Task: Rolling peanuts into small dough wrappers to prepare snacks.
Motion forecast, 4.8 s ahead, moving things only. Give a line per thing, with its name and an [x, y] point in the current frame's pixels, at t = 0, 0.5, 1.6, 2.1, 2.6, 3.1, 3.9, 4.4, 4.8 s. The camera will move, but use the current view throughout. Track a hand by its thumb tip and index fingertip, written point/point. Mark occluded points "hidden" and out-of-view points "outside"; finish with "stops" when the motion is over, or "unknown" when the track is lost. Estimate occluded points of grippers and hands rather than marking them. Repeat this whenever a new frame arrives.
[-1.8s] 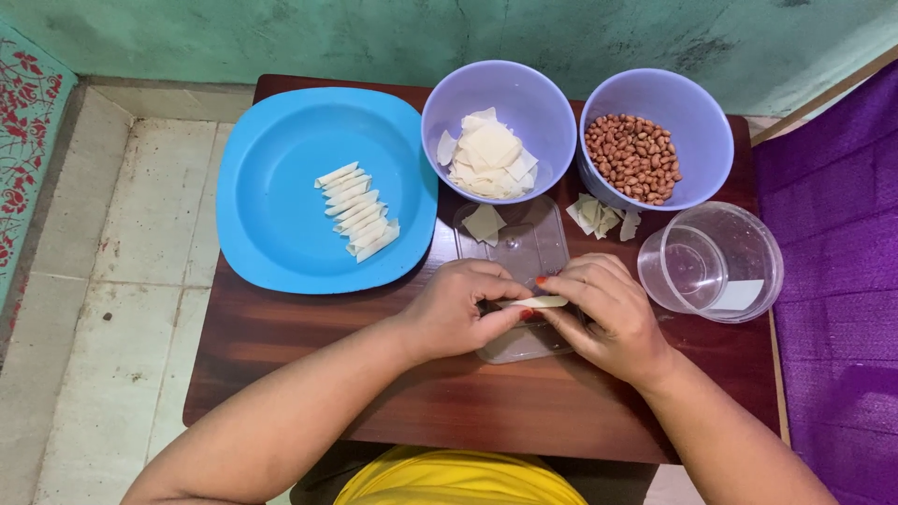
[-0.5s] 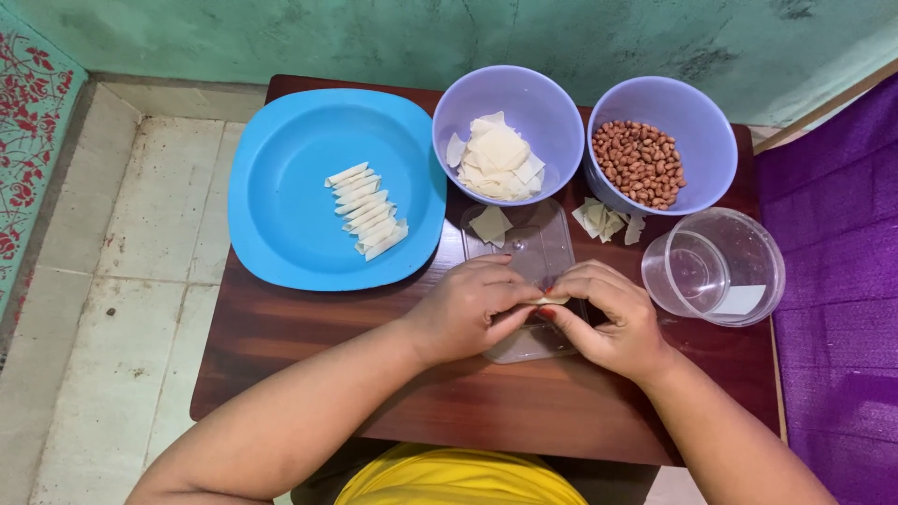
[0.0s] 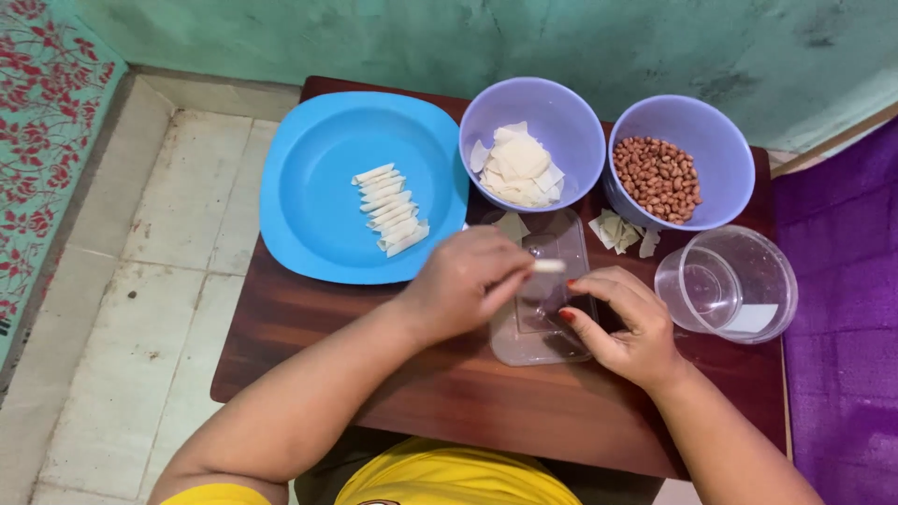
rolled dough snack: [543, 265] [375, 144] [372, 163] stops
left hand: [526, 271]/[539, 261] [362, 152]/[363, 148] [349, 168]/[367, 154] [347, 165]/[369, 154] [449, 166]/[457, 158] [511, 154]/[518, 156] [516, 151]/[523, 144] [520, 183]/[520, 166] [516, 166]/[514, 163]
right hand: [564, 305]/[571, 284] [564, 307]/[564, 295] [556, 311]/[554, 308] [558, 307]/[554, 310] [560, 305]/[556, 306] [562, 313]/[559, 311] stops

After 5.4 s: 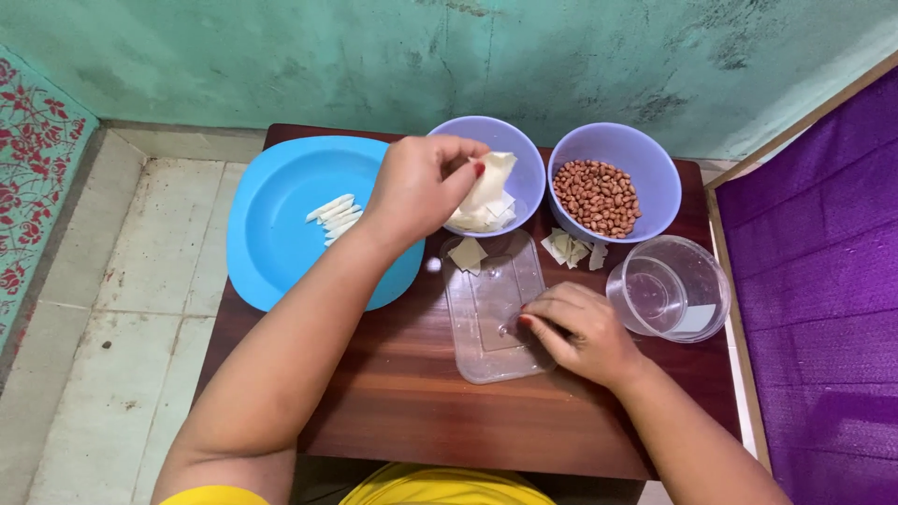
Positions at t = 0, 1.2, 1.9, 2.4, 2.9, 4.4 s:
pale dough wrapper: [495, 171] [491, 300] [494, 316] [501, 313] [502, 303] [499, 300]
flat dough wrapper piece: hidden [525, 288] [515, 244] stops
left hand: [470, 172]/[486, 160] [473, 283]/[477, 286] [483, 298]/[486, 301] [491, 328]/[494, 323] [487, 331]/[490, 313] [492, 329]/[495, 307]
right hand: [526, 316]/[523, 313] [533, 284]/[541, 279] [506, 293]/[503, 294] [523, 280]/[511, 270] [603, 254]/[592, 239] [620, 190]/[622, 196]

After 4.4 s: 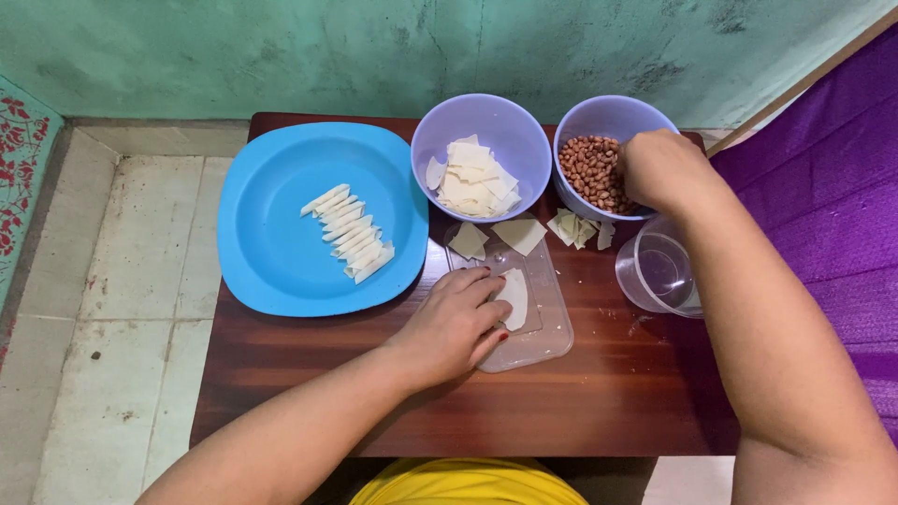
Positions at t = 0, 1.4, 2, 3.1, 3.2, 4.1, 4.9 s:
left hand: [506, 329]/[508, 306] [505, 322]/[518, 280] [513, 316]/[507, 304] [514, 320]/[511, 309] [518, 320]/[511, 307] [512, 316]/[509, 313] [502, 311]/[506, 306]
right hand: [631, 175]/[632, 181] [534, 316]/[519, 314] [537, 313]/[529, 314] stops

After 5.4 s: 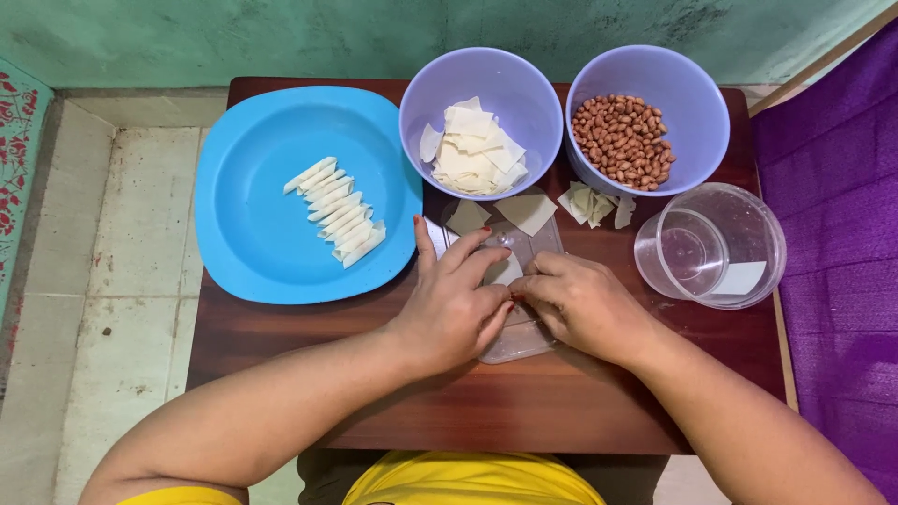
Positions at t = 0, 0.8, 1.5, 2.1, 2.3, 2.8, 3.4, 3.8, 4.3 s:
right hand: [527, 293]/[525, 298] [542, 294]/[531, 296] [527, 293]/[523, 292] [533, 289]/[525, 288] [533, 285]/[527, 286] [534, 281]/[526, 284] [543, 279]/[540, 280] [527, 304]/[533, 288] [527, 298]/[535, 290]

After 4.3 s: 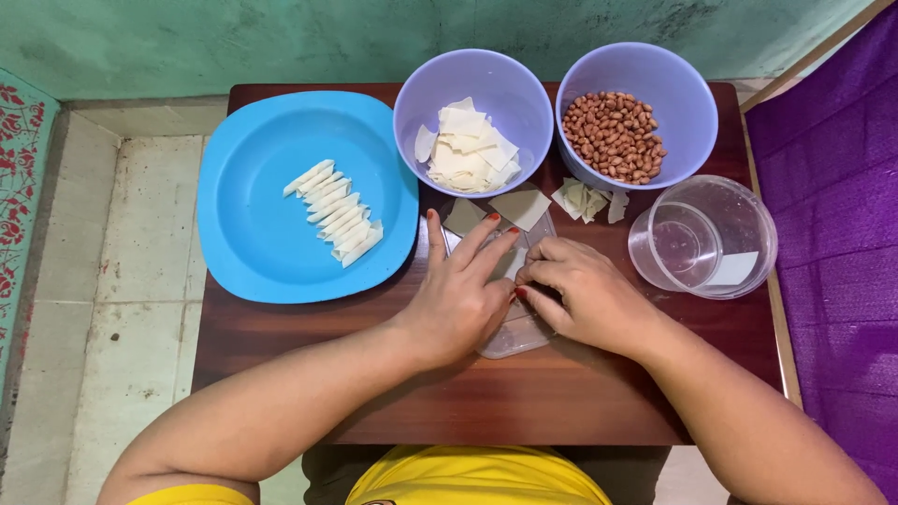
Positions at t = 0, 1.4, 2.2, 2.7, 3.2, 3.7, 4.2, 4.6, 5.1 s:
left hand: [505, 285]/[507, 282] [505, 274]/[507, 267] [509, 270]/[509, 262] [507, 292]/[507, 278] [507, 287]/[511, 271] [501, 291]/[507, 273] stops
right hand: [523, 294]/[532, 286] [526, 286]/[528, 277] [527, 281]/[526, 269] [741, 222]/[717, 196] [705, 227]/[689, 218] [736, 223]/[720, 181] [557, 278]/[539, 278] [553, 279]/[549, 288] [582, 290]/[565, 294]

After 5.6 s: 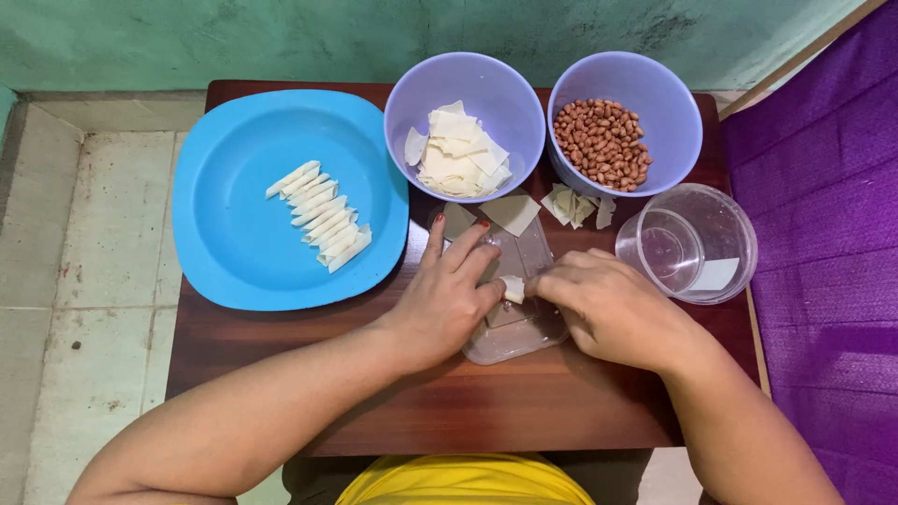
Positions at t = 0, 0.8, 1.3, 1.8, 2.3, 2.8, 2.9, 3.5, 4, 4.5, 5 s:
pale dough wrapper: [511, 289] [505, 286] [507, 286] [508, 286] [507, 283] [509, 281] [509, 281] [523, 296] [518, 313] [526, 289] [522, 291]
left hand: [495, 292]/[498, 284] [495, 288]/[501, 277] [499, 286]/[502, 275] [503, 281]/[503, 273] [503, 280]/[503, 274] [503, 273]/[500, 268] [504, 275]/[502, 271] [511, 305]/[510, 305] [509, 318]/[512, 324] [525, 324]/[524, 267] [516, 300]/[524, 284]
right hand: [563, 297]/[547, 299] [513, 299]/[523, 290] [516, 296]/[519, 286] [518, 295]/[519, 285] [521, 291]/[524, 282] [518, 289]/[525, 281] [517, 289]/[524, 282] [513, 325]/[514, 277] [510, 324]/[514, 310] [523, 294]/[527, 288] [517, 300]/[521, 293]

